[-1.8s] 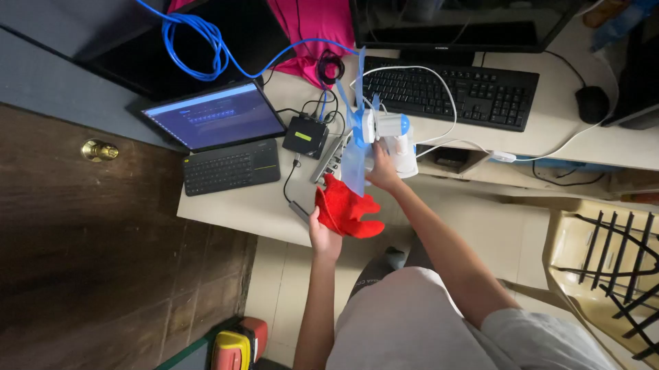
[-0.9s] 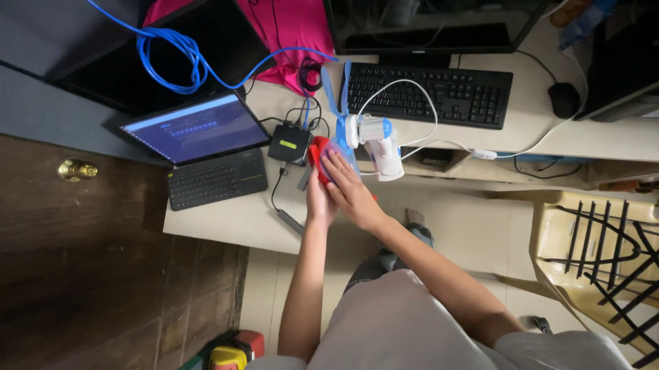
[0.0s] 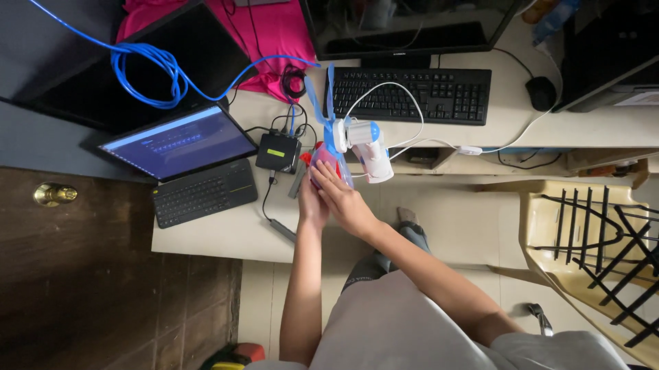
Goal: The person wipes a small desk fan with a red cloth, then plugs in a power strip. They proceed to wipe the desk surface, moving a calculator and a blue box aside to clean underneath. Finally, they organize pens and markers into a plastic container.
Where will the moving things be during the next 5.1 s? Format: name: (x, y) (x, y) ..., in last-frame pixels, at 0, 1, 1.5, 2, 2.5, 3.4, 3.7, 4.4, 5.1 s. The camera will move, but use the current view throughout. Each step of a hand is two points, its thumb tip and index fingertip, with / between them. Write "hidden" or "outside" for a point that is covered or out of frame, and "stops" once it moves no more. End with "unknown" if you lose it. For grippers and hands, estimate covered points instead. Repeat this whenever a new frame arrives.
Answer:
red cloth: (319, 166) (322, 188) (341, 180) (340, 207) (312, 207) (310, 179) (315, 187) (319, 178) (332, 221)
left hand: (306, 170)/(323, 159) (308, 184)/(323, 168) (309, 177)/(323, 162) (318, 198)/(332, 185) (279, 215)/(294, 195) (300, 180)/(319, 169) (308, 187)/(326, 174) (309, 171)/(329, 166) (313, 209)/(330, 196)
right hand: (321, 193)/(312, 168) (334, 179)/(322, 156) (321, 192)/(312, 169) (366, 168)/(356, 164) (359, 183)/(345, 191) (321, 203)/(321, 180) (320, 200)/(320, 177) (323, 200)/(321, 180) (324, 194)/(319, 174)

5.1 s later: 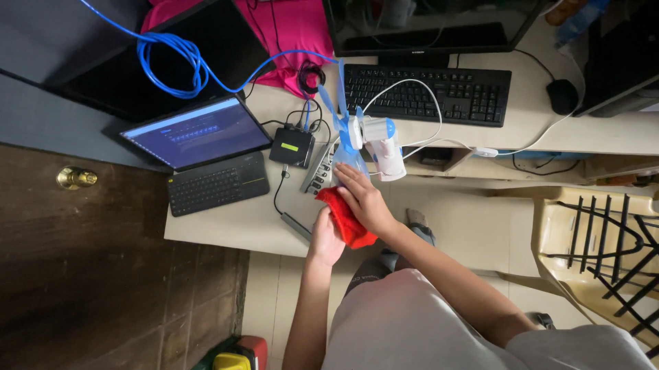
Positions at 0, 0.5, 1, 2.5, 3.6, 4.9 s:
red cloth: (346, 218) (337, 183) (339, 184) (327, 217) (331, 187) (340, 199)
left hand: (327, 205)/(345, 193) (321, 168)/(339, 154) (323, 175)/(341, 162) (291, 205)/(306, 191) (328, 188)/(339, 175) (332, 192)/(348, 182)
right hand: (341, 190)/(336, 169) (361, 169)/(336, 163) (356, 182)/(338, 172) (358, 195)/(355, 175) (348, 193)/(347, 163) (347, 198)/(347, 165)

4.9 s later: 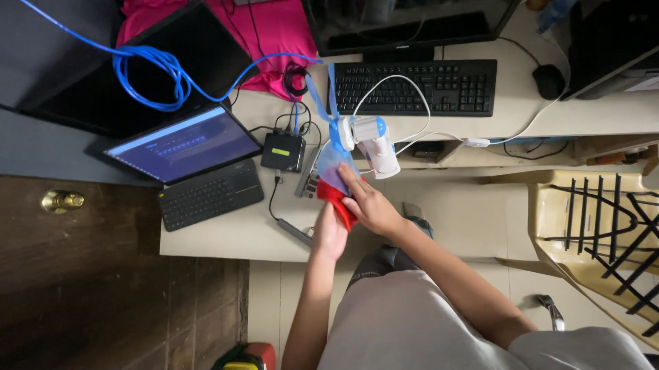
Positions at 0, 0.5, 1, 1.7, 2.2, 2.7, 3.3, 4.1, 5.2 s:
red cloth: (338, 200) (334, 199) (321, 167) (413, 204) (505, 123) (495, 116) (505, 71) (523, 61) (523, 61)
white power cord with switch and plug: (478, 142) (478, 142) (478, 142) (478, 142) (478, 142) (494, 139) (501, 102) (554, 62) (448, 205)
left hand: (329, 194)/(345, 182) (329, 197)/(338, 181) (315, 166)/(327, 155) (405, 187)/(420, 182) (511, 98)/(493, 75) (509, 94)/(494, 83) (542, 55)/(509, 48) (451, 102)/(452, 106) (493, 201)/(501, 188)
right hand: (344, 200)/(342, 167) (347, 195)/(341, 164) (341, 202)/(341, 170) (427, 214)/(424, 172) (537, 130)/(541, 99) (545, 105)/(549, 115) (569, 69)/(563, 68) outside/(648, 8) (458, 178)/(444, 167)

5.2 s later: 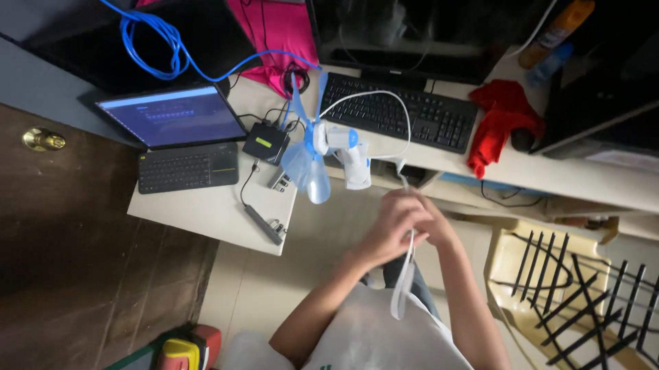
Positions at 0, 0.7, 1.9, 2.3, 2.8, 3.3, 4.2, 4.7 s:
white power cord with switch and plug: (409, 231) (400, 206) (371, 176) (365, 175) (359, 134) (436, 85) (381, 134) (412, 141)
left hand: (424, 231)/(429, 220) (370, 187)/(377, 191) (346, 150)/(344, 146) (342, 143)/(345, 141) (341, 140)/(340, 131) (339, 148)/(335, 137) (332, 161)/(326, 157) (430, 158)/(445, 141)
right hand: (405, 205)/(396, 192) (386, 220)/(383, 210) (345, 144)/(336, 144) (344, 140)/(339, 136) (371, 99)/(368, 97) (459, 20)/(453, 30) (374, 112)/(375, 112) (388, 139)/(386, 138)

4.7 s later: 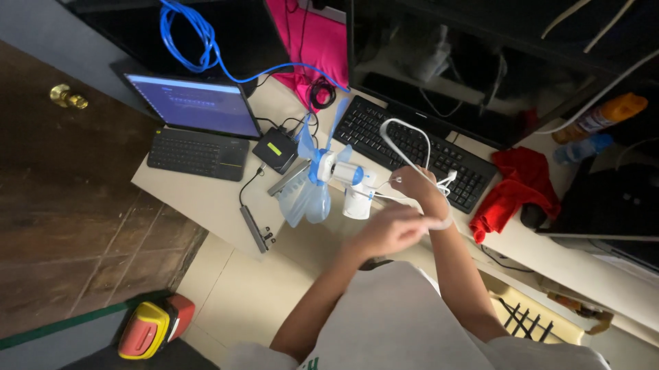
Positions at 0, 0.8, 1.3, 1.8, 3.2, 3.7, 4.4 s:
white power cord with switch and plug: (422, 180) (398, 197) (380, 200) (375, 191) (373, 245) (507, 305) outside
left hand: (422, 231)/(440, 221) (353, 208)/(344, 196) (345, 192)/(347, 186) (339, 192)/(338, 192) (356, 287)/(363, 286) (396, 260)/(397, 254) (476, 368)/(472, 365)
right hand: (393, 185)/(391, 182) (364, 175)/(366, 177) (347, 182)/(341, 175) (364, 165)/(358, 162) (368, 248)/(368, 252) (492, 322)/(492, 308) outside

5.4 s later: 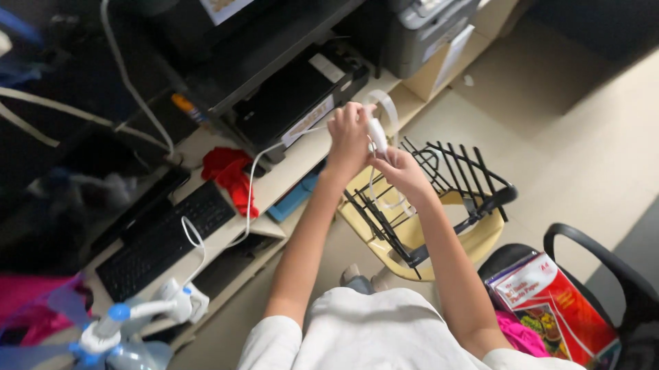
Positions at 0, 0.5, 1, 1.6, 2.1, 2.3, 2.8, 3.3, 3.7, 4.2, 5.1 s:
white power cord with switch and plug: (377, 134) (369, 109) (361, 58) outside outside outside (330, 3) (343, 22) (341, 22) (345, 23) (348, 23)
left hand: (368, 122)/(374, 107) (360, 87)/(377, 93) (348, 59)/(352, 60) outside outside outside outside outside outside outside outside
right hand: (372, 160)/(374, 159) (379, 123)/(376, 115) (355, 76)/(354, 77) outside outside outside outside outside outside outside outside

